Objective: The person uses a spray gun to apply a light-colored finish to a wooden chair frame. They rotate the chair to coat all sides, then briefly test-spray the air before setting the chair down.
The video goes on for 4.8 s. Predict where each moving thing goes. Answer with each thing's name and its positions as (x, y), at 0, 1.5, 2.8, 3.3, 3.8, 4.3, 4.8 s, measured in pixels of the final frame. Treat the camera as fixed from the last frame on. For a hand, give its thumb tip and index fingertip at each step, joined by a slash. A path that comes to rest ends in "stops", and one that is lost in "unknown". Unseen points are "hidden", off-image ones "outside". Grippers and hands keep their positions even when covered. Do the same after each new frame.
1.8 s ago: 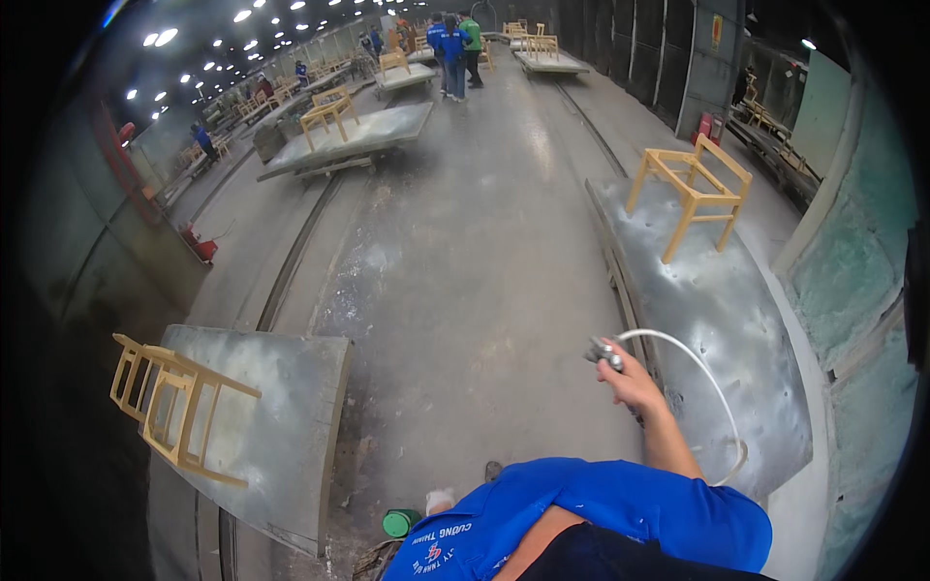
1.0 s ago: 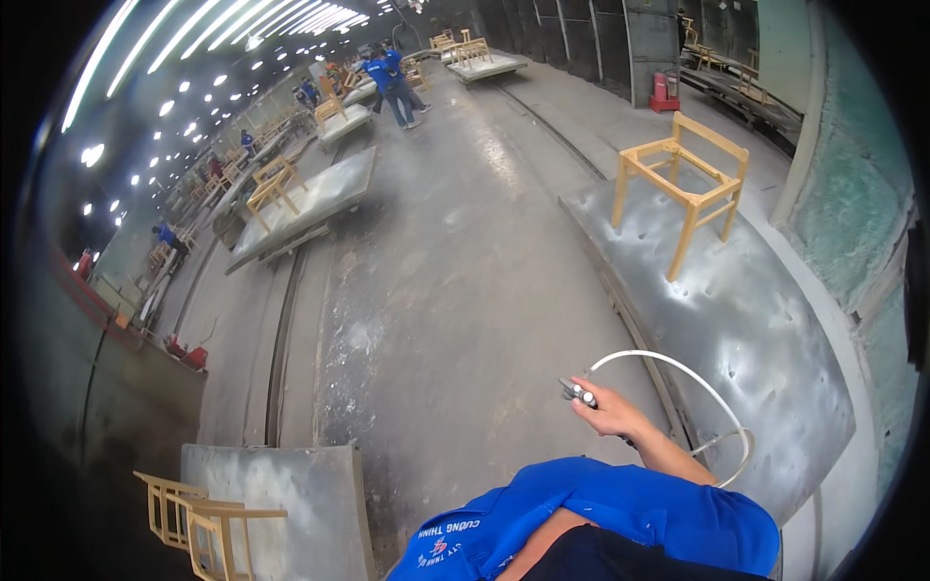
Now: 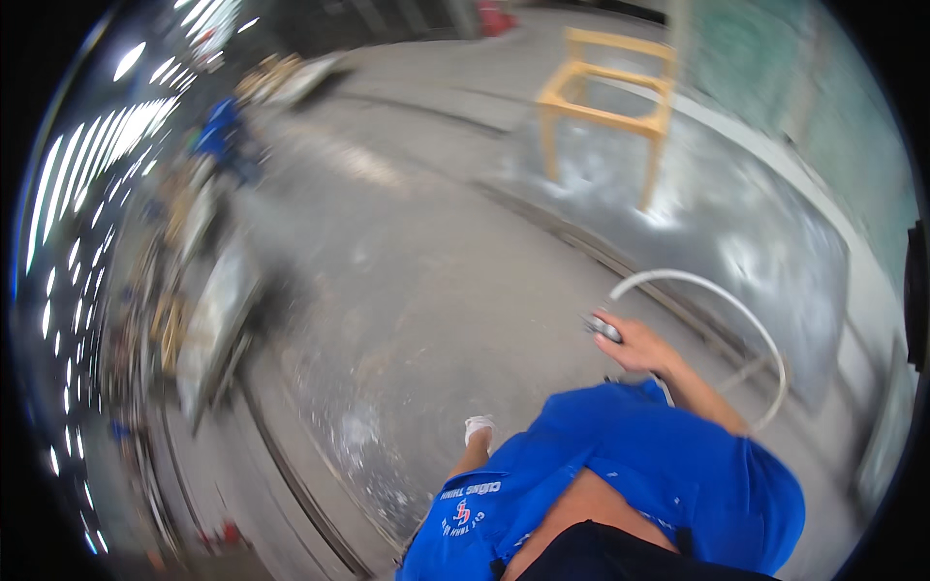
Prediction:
light wooden chair frame: (607, 105) (607, 105) (744, 194) (715, 184) (726, 154) (725, 204) (762, 111)
metal spray gun: (604, 330) (599, 261) (682, 335) (684, 363) (672, 311) (653, 325) (706, 265)
white spray hose: (741, 308) (702, 411) (678, 476) (656, 504) (716, 457) (758, 410) (758, 366)
left hand: (494, 427)/(492, 427) (486, 108)/(492, 125) (687, 142)/(714, 127) (669, 206)/(677, 176) (667, 205)/(663, 177) (627, 205)/(625, 202) (692, 134)/(665, 117)
right hand: (597, 341)/(595, 315) (587, 253)/(612, 249) (680, 325)/(689, 334) (686, 347)/(693, 360) (655, 310)/(684, 306) (642, 319)/(656, 320) (696, 261)/(716, 252)

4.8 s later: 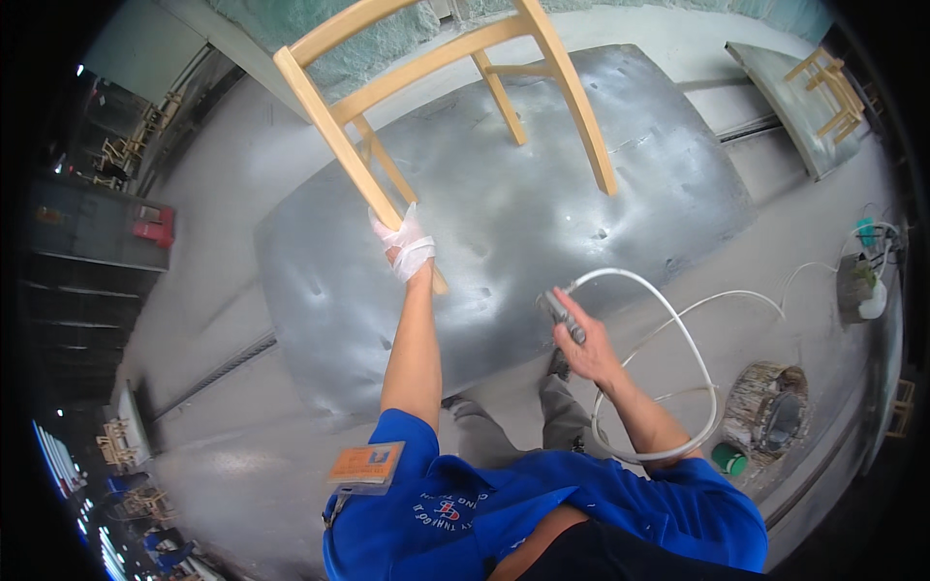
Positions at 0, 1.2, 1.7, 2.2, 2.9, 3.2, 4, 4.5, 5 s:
light wooden chair frame: (443, 80) (405, 92) (394, 92) (385, 90) (397, 95) (399, 93) (404, 90) (407, 83) (414, 78)
metal spray gun: (562, 315) (500, 209) (508, 145) (469, 152) (495, 157) (496, 137) (485, 111) (543, 157) (563, 158)
white spray hose: (689, 341) (587, 282) (605, 239) (563, 256) (604, 246) (598, 231) (598, 202) (599, 277) (599, 281)
left hand: (413, 201)/(372, 211) (378, 160)/(350, 176) (354, 147)/(347, 168) (359, 159)/(350, 178) (354, 135)/(349, 158) (359, 138)/(353, 160) (360, 129)/(353, 155) (362, 122)/(351, 150) (359, 115)/(343, 140)
right hand: (553, 327)/(556, 289) (491, 204)/(497, 192) (496, 143)/(501, 125) (461, 146)/(463, 145) (494, 158)/(487, 140) (488, 135)/(490, 123) (474, 114)/(478, 96) (532, 159)/(547, 146) (556, 160)/(565, 144)

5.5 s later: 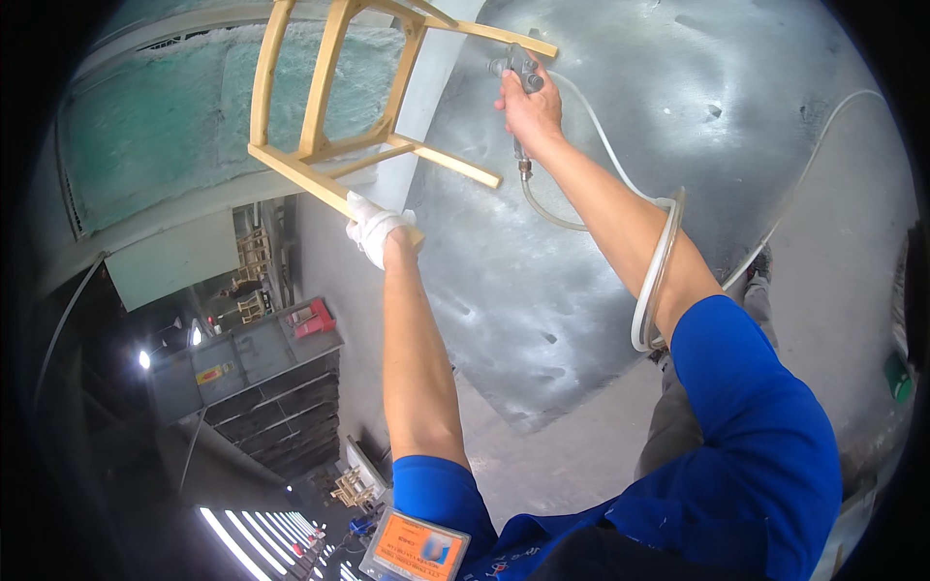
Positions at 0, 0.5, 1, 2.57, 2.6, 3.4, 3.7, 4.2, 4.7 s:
light wooden chair frame: (371, 109) (370, 117) (366, 106) (364, 62) (364, 63) (453, 43) (564, 35) (557, 55) (557, 55)
metal spray gun: (522, 73) (485, 160) (433, 99) (728, 117) (747, 139) hidden hidden hidden hidden
white spray hose: (666, 206) (732, 165) (780, 188) (831, 454) (832, 472) hidden (757, 573) hidden hidden
left hand: (352, 192)/(364, 214) (348, 186)/(366, 205) (387, 196)/(388, 211) (402, 188)/(400, 212) (402, 188)/(400, 211) (582, 232)/(548, 251) (626, 196)/(607, 209) (838, 393)/(851, 392) (844, 325)/(839, 315)
right hand: (504, 76)/(518, 55) (481, 175)/(446, 139) (427, 132)/(386, 74) (688, 126)/(709, 39) (710, 150)/(731, 65) unknown

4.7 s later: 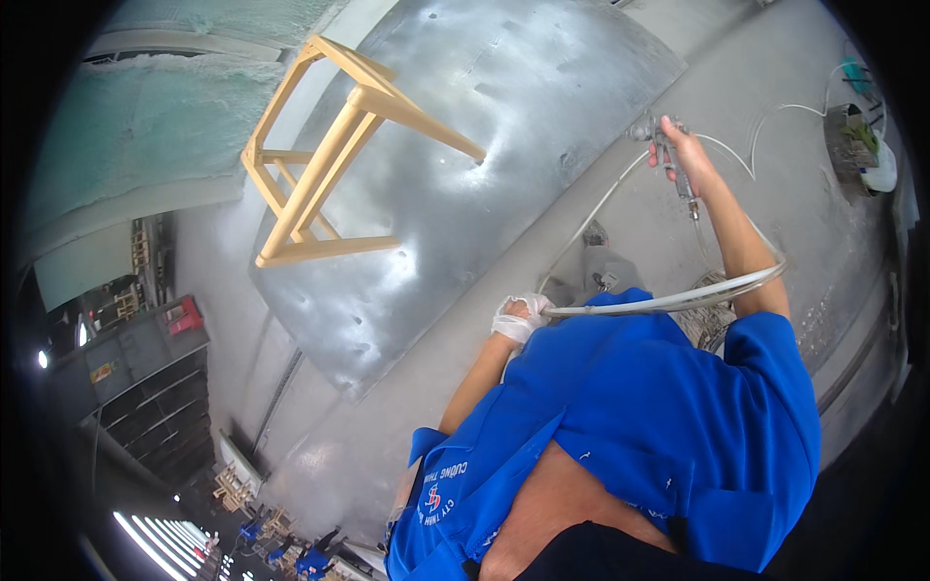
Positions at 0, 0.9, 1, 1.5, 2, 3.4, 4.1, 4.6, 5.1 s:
metal spray gun: (664, 145) outside outside (533, 3) (497, 188) (466, 283) (386, 385) (302, 420) (364, 367)
white spray hose: (683, 298) (702, 78) (737, 78) (763, 148) (733, 284) (564, 382) (459, 538) (406, 552) (430, 491)
left hand: (547, 319)/(548, 313) (597, 276)/(590, 272) (601, 274)/(595, 270) (607, 270)/(601, 265) (585, 359)/(579, 355) (444, 405)/(444, 403) (387, 435)/(383, 431) (375, 440)/(371, 436) (375, 436)/(374, 432)
right hand: (662, 114)/(645, 128) outside outside (542, 15)/outside (487, 218)/(444, 167) (461, 291)/(456, 269) (403, 387)/(361, 375) (312, 423)/(284, 410) (363, 371)/(356, 354)

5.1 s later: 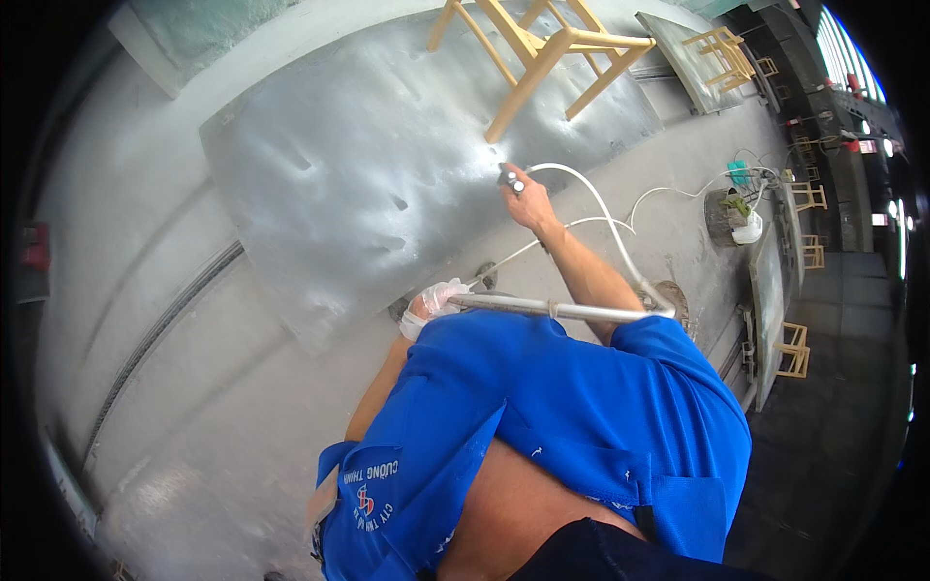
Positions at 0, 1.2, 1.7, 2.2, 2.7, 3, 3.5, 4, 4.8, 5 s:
light wooden chair frame: (541, 51) (541, 51) (541, 51) (541, 51) (541, 51) (541, 51) (528, 42) (506, 21) (501, 15) (522, 16)
metal spray gun: (510, 180) (536, 170) (679, 97) (773, 127) (652, 206) (584, 200) (668, 193) (757, 45) (735, 144) (716, 122)
white spray hose: (625, 315) (533, 341) (658, 353) (731, 336) (781, 236) (711, 200) (751, 241) (797, 163) (781, 204) (764, 191)
left hand: (461, 304)/(464, 295) (430, 302)/(436, 293) (502, 287)/(510, 284) (592, 317)/(593, 301) (434, 141)/(418, 136) (467, 2)/(443, 5) outside outside (506, 33)/(474, 51) (582, 58)/(559, 65)
right hand: (508, 184)/(507, 161) (522, 168)/(551, 146) (667, 105)/(677, 80) (768, 131)/(770, 112) (659, 237)/(652, 192) (593, 216)/(574, 180) (663, 201)/(668, 174) (756, 47)/(753, 57) (738, 138)/(733, 139) (716, 118)/(713, 115)

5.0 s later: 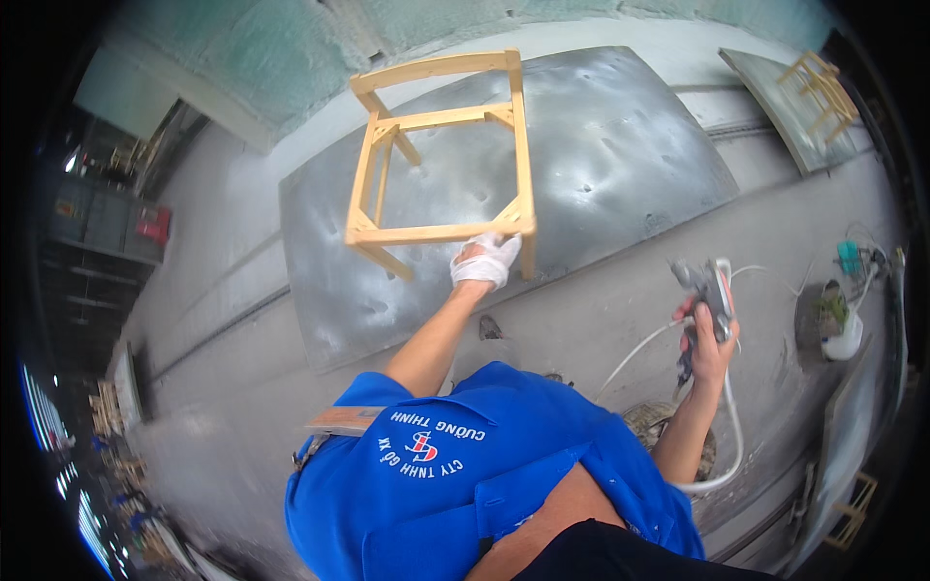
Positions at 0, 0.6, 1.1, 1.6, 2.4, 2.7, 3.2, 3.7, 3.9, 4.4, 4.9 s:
light wooden chair frame: (443, 167) (472, 146) (468, 146) (464, 151) (458, 141) (459, 115) (430, 96) (413, 89) (414, 81) (423, 74) (416, 74)
metal spray gun: (708, 302) (600, 138) (548, 32) (402, 104) (518, 177) (610, 170) (481, 141) (483, 168) (492, 187) (514, 166) (486, 141)
white spray hose: (734, 462) (806, 310) (773, 265) (685, 246) (692, 369) (684, 376) (568, 262) (563, 300) (559, 322) (504, 309) (578, 284)
left hand: (499, 236)/(484, 248) (440, 237)/(443, 229) (442, 231)/(442, 231) (446, 237)/(448, 233) (446, 228)/(452, 224) (425, 154)/(431, 142) (391, 45)/(379, 38) (380, 26)/(367, 13) (381, 22)/(368, 9) (384, 25)/(372, 12) (388, 28)/(377, 12)
right hand: (701, 305)/(714, 273) (602, 166)/(583, 119) (526, 44)/(523, 15) (400, 124)/(382, 90) (508, 193)/(507, 142) (595, 179)/(608, 136) (474, 133)/(480, 123) (474, 163)/(483, 158) (482, 182)/(494, 171) (508, 158)/(526, 158) (476, 145)/(493, 119)

